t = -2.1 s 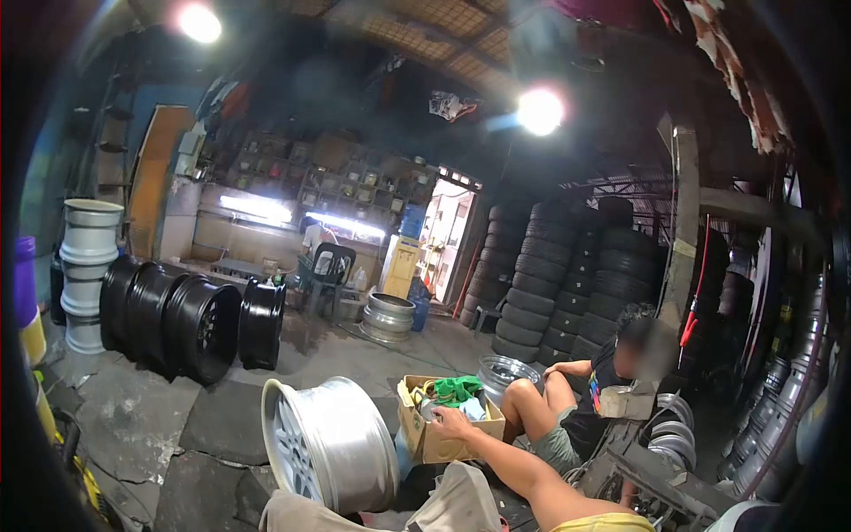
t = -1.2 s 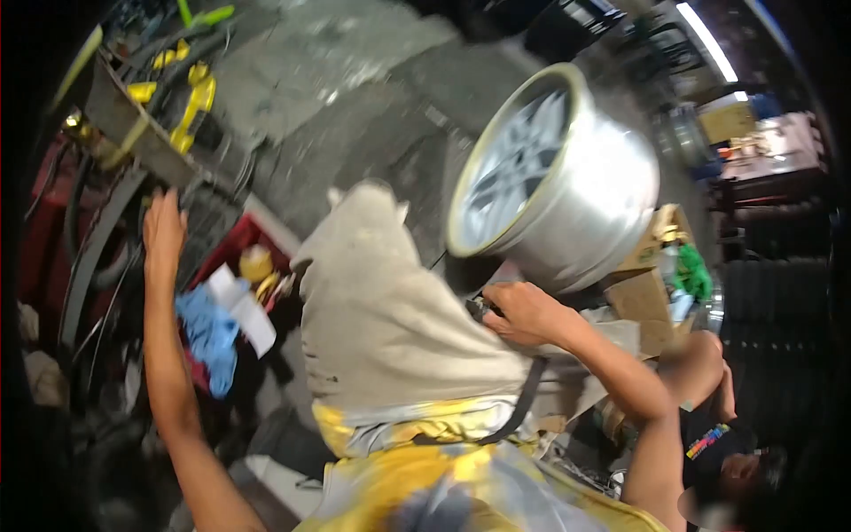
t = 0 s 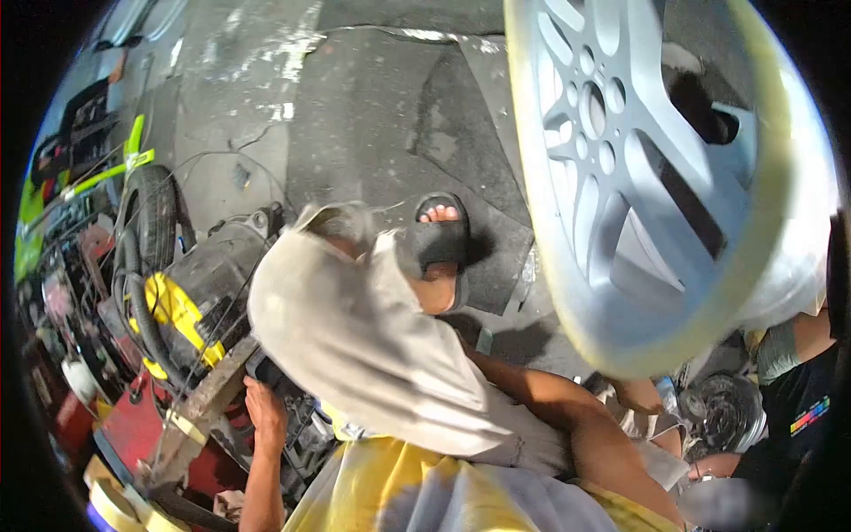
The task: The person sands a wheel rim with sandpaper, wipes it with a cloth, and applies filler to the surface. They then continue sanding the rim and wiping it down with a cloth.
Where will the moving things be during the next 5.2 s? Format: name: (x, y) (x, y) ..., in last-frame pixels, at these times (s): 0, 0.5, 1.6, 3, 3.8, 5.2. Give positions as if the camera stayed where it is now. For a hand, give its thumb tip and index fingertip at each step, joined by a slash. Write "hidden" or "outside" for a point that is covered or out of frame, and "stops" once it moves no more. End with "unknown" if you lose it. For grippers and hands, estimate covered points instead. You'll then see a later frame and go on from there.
silver wheel rim: (665, 173) (665, 173) (706, 176) (653, 144) (666, 150) (667, 153)
piece of sandpaper: hidden hidden (685, 444) hidden (790, 133) hidden
right hand: (419, 344)/(429, 348) (475, 340)/(497, 327) (660, 462)/(677, 430) (783, 443)/(797, 429) (765, 154)/(779, 116) (781, 206)/(781, 168)

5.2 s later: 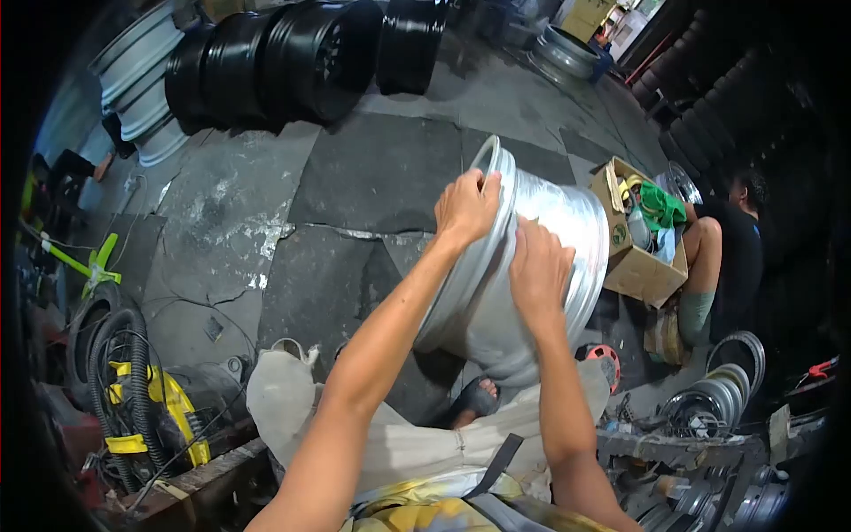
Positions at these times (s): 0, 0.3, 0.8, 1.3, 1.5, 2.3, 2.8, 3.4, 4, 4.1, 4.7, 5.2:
piece of sandpaper: hidden (522, 224) hidden hidden hidden hidden (556, 211) (517, 219) (517, 207) (516, 202) hidden hidden
right hand: (522, 225)/(523, 217) (519, 235)/(519, 220) (517, 210)/(517, 203) (509, 209)/(512, 208) (509, 210)/(511, 209) (508, 224)/(512, 214) (553, 232)/(548, 224) (513, 227)/(512, 214) (513, 216)/(513, 206) (516, 208)/(516, 199) (516, 211)/(515, 203) (511, 216)/(512, 206)

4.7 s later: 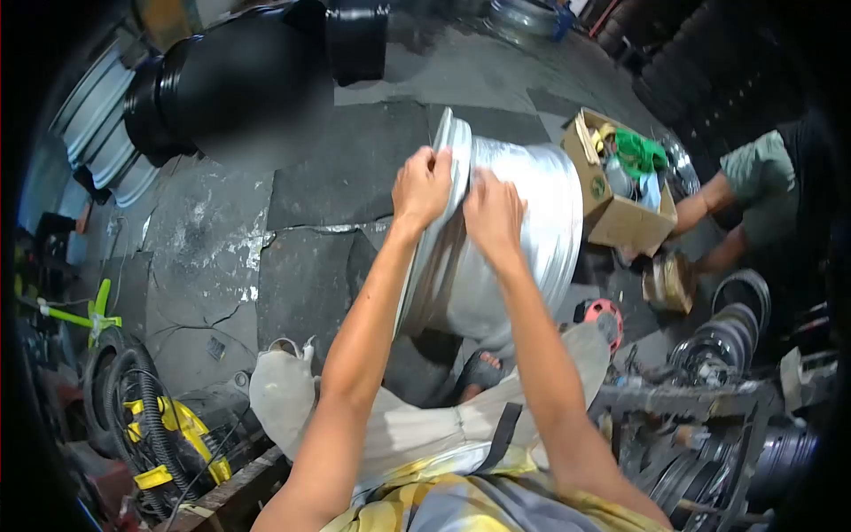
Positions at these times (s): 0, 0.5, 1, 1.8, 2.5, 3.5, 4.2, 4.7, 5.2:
right hand: (476, 181)/(475, 172) (472, 186)/(472, 176) (478, 164)/(476, 157) (467, 214)/(470, 191) (474, 182)/(473, 173) (470, 195)/(465, 179) (465, 183)/(464, 181) (463, 184)/(464, 172) (456, 182)/(455, 179)

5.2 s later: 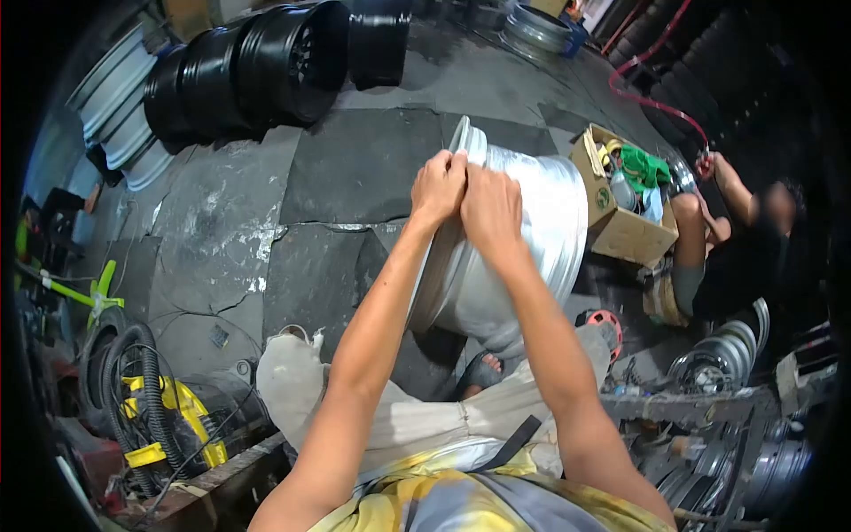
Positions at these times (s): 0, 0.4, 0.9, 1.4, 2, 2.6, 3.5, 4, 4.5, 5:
silver wheel rim: (497, 239) (496, 239) (498, 237) (499, 239) (501, 230) (497, 226) (509, 205) (505, 248) (505, 267) (512, 265)
piece of sandpaper: hidden hidden hidden (516, 214) (484, 216) (574, 185) (629, 255) (611, 260) (570, 217) (523, 228)
left hand: (461, 153)/(456, 171) (458, 153)/(454, 173) (460, 151)/(456, 173) (461, 150)/(455, 171) (462, 142)/(453, 165) (461, 147)/(453, 170) (468, 130)/(460, 157) (462, 154)/(448, 169) (450, 190)/(436, 192) (498, 229)/(490, 220)
right hand: (472, 182)/(471, 180) (472, 176)/(469, 181) (473, 182)/(471, 182) (510, 228)/(507, 220) (484, 215)/(480, 212) (577, 188)/(572, 182) (619, 263)/(626, 248) (599, 270)/(610, 251) (569, 234)/(572, 221) (529, 224)/(524, 219)

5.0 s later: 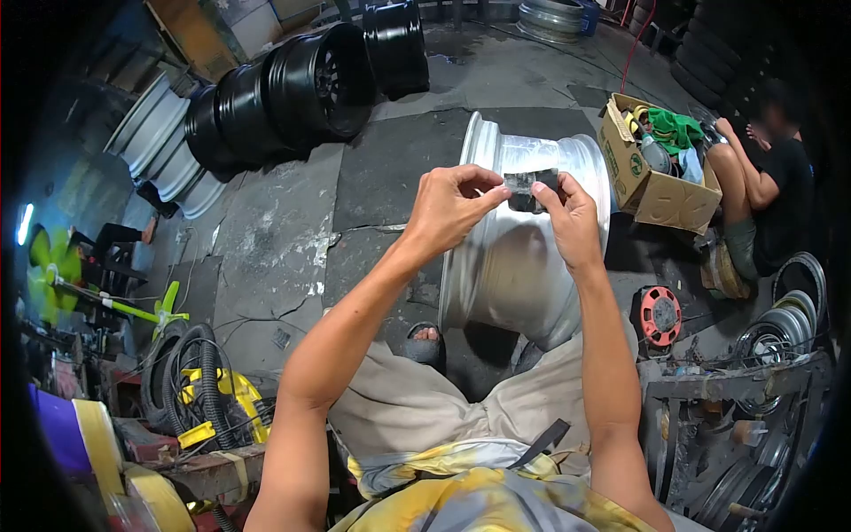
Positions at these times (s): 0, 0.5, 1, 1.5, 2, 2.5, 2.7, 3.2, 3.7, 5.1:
silver wheel rim: (523, 235) (523, 235) (536, 213) (533, 223) (529, 225) (531, 228) (534, 228) (537, 233) (536, 230) (522, 228)
piece of sandpaper: (531, 189) (536, 208) (508, 216) (513, 209) (517, 259) (515, 222) (517, 236) (516, 210) (519, 216) (539, 217)
left hand: (503, 192)/(498, 187) (468, 142)/(463, 143) (475, 170)/(484, 194) (481, 203)/(491, 218) (484, 217)/(491, 232) (484, 220)/(491, 234) (486, 223)/(493, 237) (484, 222)/(494, 234) (486, 226)/(494, 239) (484, 221)/(489, 233)
right hand: (537, 185)/(533, 181) (528, 210)/(534, 208) (508, 212)/(514, 206) (514, 217)/(518, 212) (517, 254)/(520, 248) (517, 234)/(519, 226) (517, 234)/(519, 230) (517, 219)/(520, 221) (516, 212)/(522, 213) (526, 221)/(530, 217)

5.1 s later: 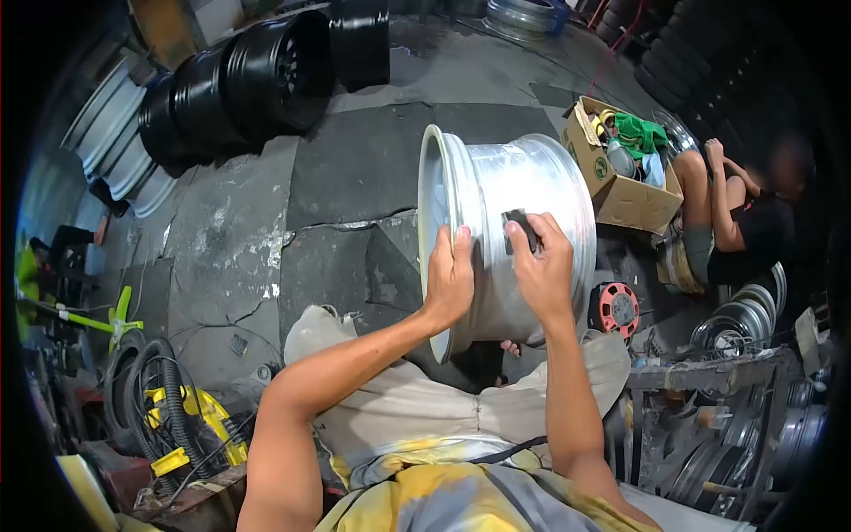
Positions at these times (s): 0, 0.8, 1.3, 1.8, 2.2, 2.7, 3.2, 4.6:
piece of sandpaper: (519, 226) (477, 194) (481, 231) (476, 186) (473, 186) (482, 234) (547, 239) (597, 233)
left hand: (462, 229)/(464, 240) (461, 233)/(465, 246) (459, 231)/(466, 243) (459, 232)/(466, 243) (457, 228)/(466, 242) (458, 227)/(467, 240) (457, 225)/(466, 238) (425, 156)/(432, 170)
right hand: (505, 230)/(508, 225) (480, 213)/(479, 199) (481, 241)/(479, 223) (478, 212)/(476, 199) (475, 204)/(473, 195) (481, 243)/(480, 231) (552, 249)/(552, 251) (602, 243)/(591, 265)

